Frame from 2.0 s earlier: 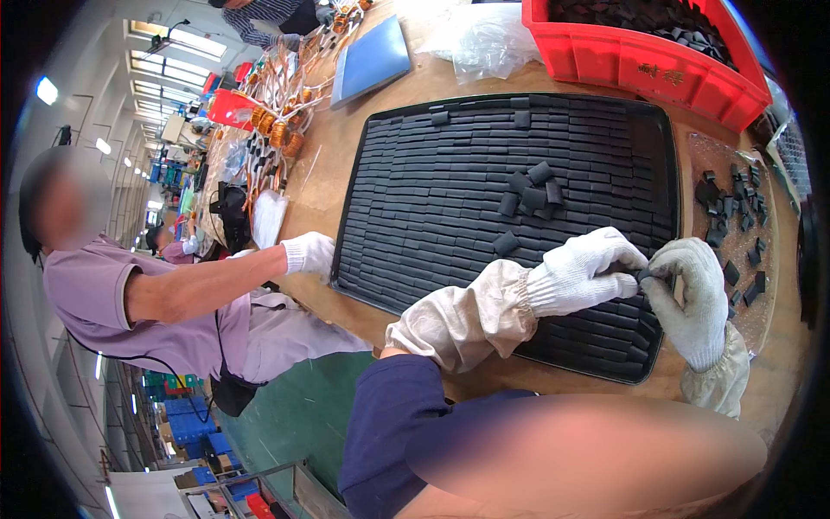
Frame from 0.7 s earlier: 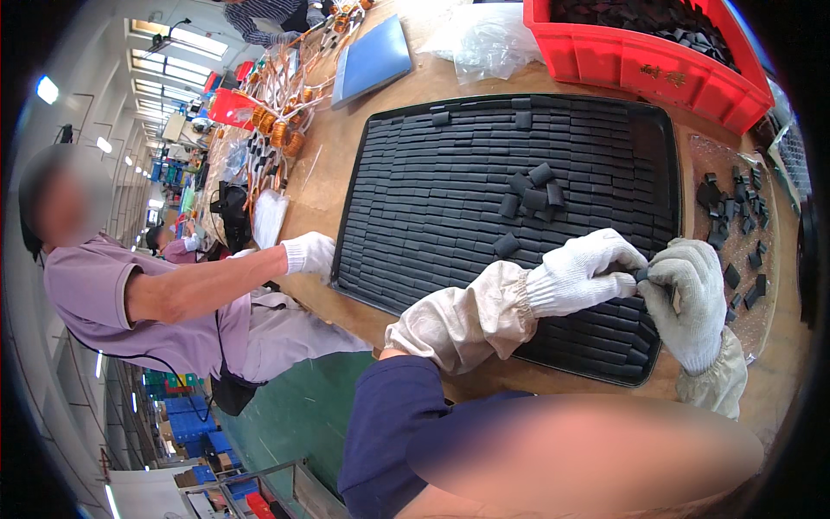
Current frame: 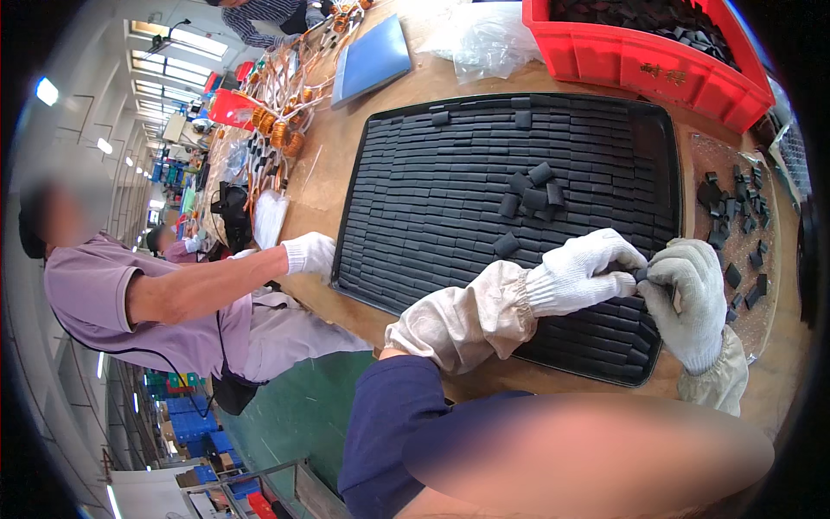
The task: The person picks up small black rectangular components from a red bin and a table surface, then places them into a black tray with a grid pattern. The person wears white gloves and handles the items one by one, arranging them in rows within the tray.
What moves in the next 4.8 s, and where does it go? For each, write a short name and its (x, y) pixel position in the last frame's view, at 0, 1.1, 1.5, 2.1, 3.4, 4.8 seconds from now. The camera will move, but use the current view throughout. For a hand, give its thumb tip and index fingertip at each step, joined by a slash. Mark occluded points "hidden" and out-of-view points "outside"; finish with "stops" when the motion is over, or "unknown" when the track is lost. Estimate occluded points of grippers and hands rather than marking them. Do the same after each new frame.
right hand: (649, 287)/(659, 276) (648, 287)/(657, 276) (648, 288)/(658, 275) (649, 286)/(658, 275) (653, 279)/(660, 269) (643, 306)/(652, 297)

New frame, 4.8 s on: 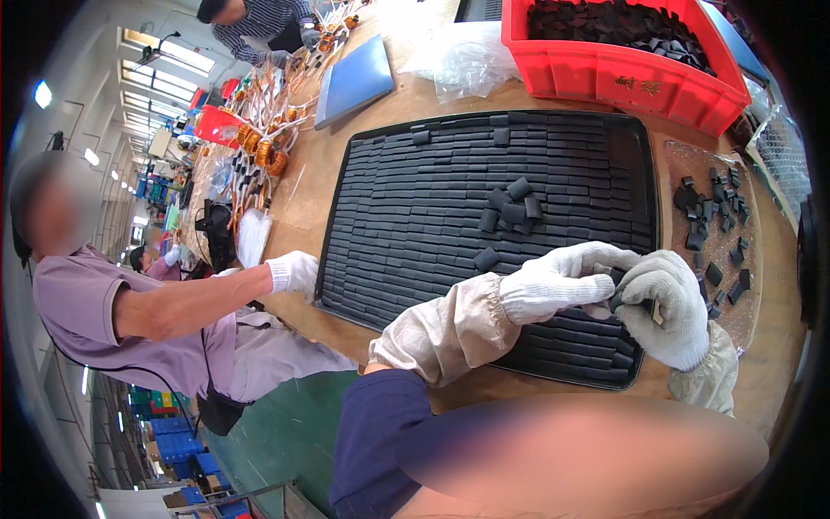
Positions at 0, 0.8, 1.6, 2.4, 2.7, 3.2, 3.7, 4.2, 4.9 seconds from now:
small black rectangular component: hidden hidden hidden hidden hidden hidden hidden (689, 204) (643, 265)
left hand: (617, 283)/(633, 265) (616, 296)/(622, 289) (609, 288)/(616, 278) (604, 157)/(613, 144) (601, 159)/(620, 147) (562, 147)/(577, 124) (550, 231)/(561, 202) (602, 255)/(603, 243) (644, 277)/(642, 258)
right hand: (625, 310)/(633, 300) (634, 294)/(642, 282) (628, 292)/(631, 280) (688, 247)/(696, 236) (728, 212)/(728, 200) (703, 220)/(709, 207) (711, 213)/(710, 194) (698, 223)/(694, 195) (658, 282)/(660, 272)

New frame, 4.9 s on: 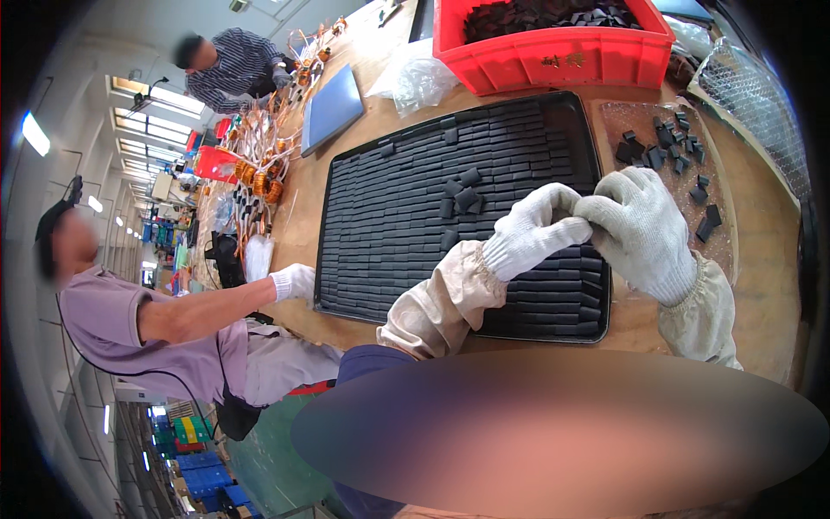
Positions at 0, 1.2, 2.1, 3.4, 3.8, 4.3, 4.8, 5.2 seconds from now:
small black rectangular component: hidden hidden hidden hidden hidden (532, 207) (575, 218) (578, 210)
left hand: (584, 226)/(584, 211) (578, 222)/(587, 212) (571, 210)/(582, 202) (507, 128)/(513, 100) (470, 209)/(467, 175) (525, 219)/(521, 200) (566, 222)/(574, 210) (571, 222)/(575, 209)
right hand: (596, 226)/(590, 213) (593, 205)/(596, 191) (588, 218)/(590, 201) (635, 166)/(636, 155) (629, 147)/(633, 133) (578, 219)/(571, 193) (588, 213)/(579, 202) (582, 214)/(582, 195)

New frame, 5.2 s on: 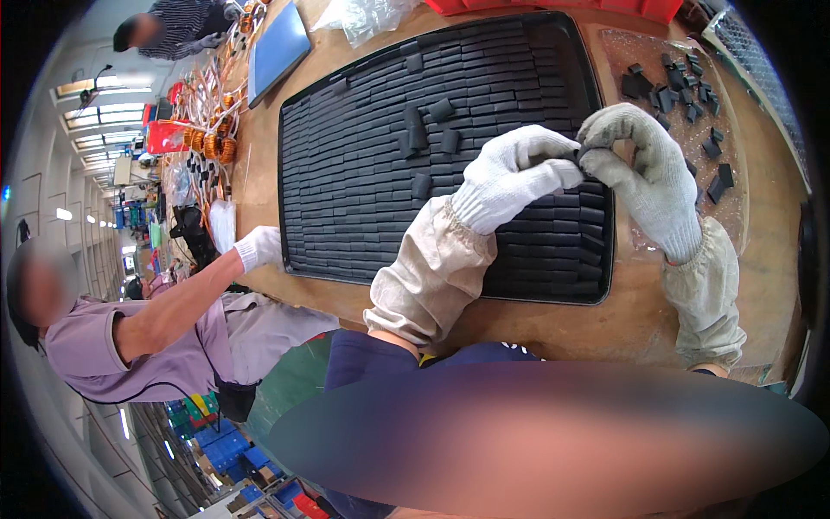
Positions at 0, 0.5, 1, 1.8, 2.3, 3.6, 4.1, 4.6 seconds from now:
small black rectangular component: hidden hidden hidden hidden (654, 99) (600, 153) (601, 146) (597, 140)
left hand: (572, 168)/(575, 151) (559, 154)/(563, 137) (524, 29)/(520, 13) (545, 87)/(551, 63) (580, 146)/(590, 125) (597, 164)/(594, 138) (588, 155)/(589, 139) (590, 154)/(592, 137)
right hand: (587, 161)/(589, 138) (581, 157)/(581, 136) (669, 82)/(668, 69) (664, 106)/(657, 98) (665, 109)/(660, 92) (628, 160)/(612, 138) (608, 159)/(608, 136) (610, 149)/(609, 131)

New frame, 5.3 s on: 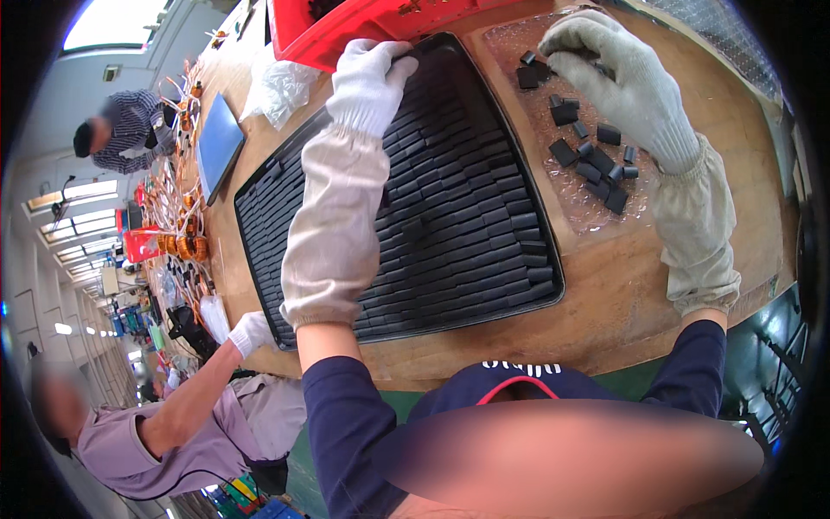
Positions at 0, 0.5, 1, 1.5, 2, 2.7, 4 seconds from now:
small black rectangular component: hidden hidden (541, 71) (516, 105) (505, 164) (443, 174) (463, 177)
left hand: (412, 63)/(404, 47) (426, 66)/(428, 48) (535, 95)/(515, 68) (497, 107)/(505, 101) (488, 176)/(503, 159) (413, 179)/(428, 151) (450, 180)/(452, 164)
right hand: (562, 64)/(554, 48) (573, 60)/(567, 49) (565, 71)/(553, 59) (530, 115)/(521, 96) (511, 180)/(486, 155) (489, 268)/(485, 247) (462, 197)/(466, 174)

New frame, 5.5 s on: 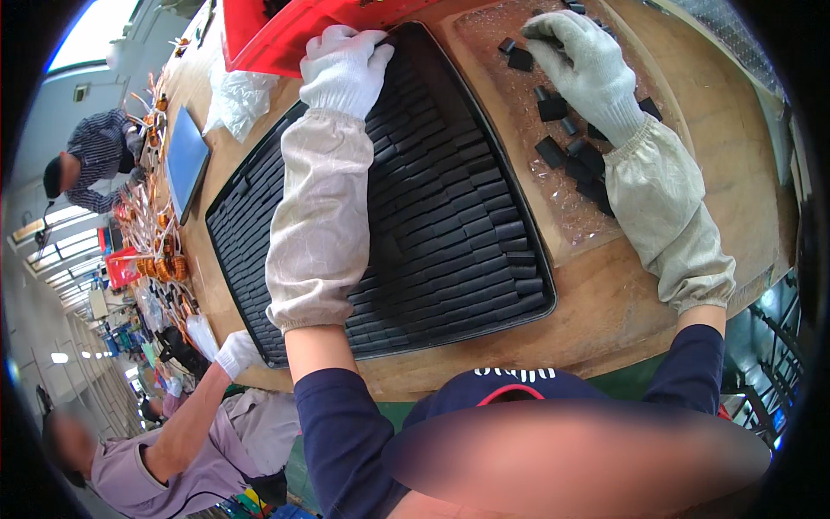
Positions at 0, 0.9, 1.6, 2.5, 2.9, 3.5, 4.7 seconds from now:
left hand: (382, 51)/(373, 33) (462, 115)/(452, 102) (505, 148)/(489, 115) (507, 191)/(498, 159) (484, 185)/(504, 173) (493, 196)/(498, 162) (485, 190)/(491, 163)
right hand: (537, 47)/(535, 29) (534, 59)/(517, 36) (556, 51)/(531, 34) (546, 40)/(534, 30) (511, 160)/(484, 158) (518, 150)/(493, 127) (507, 165)/(499, 153)

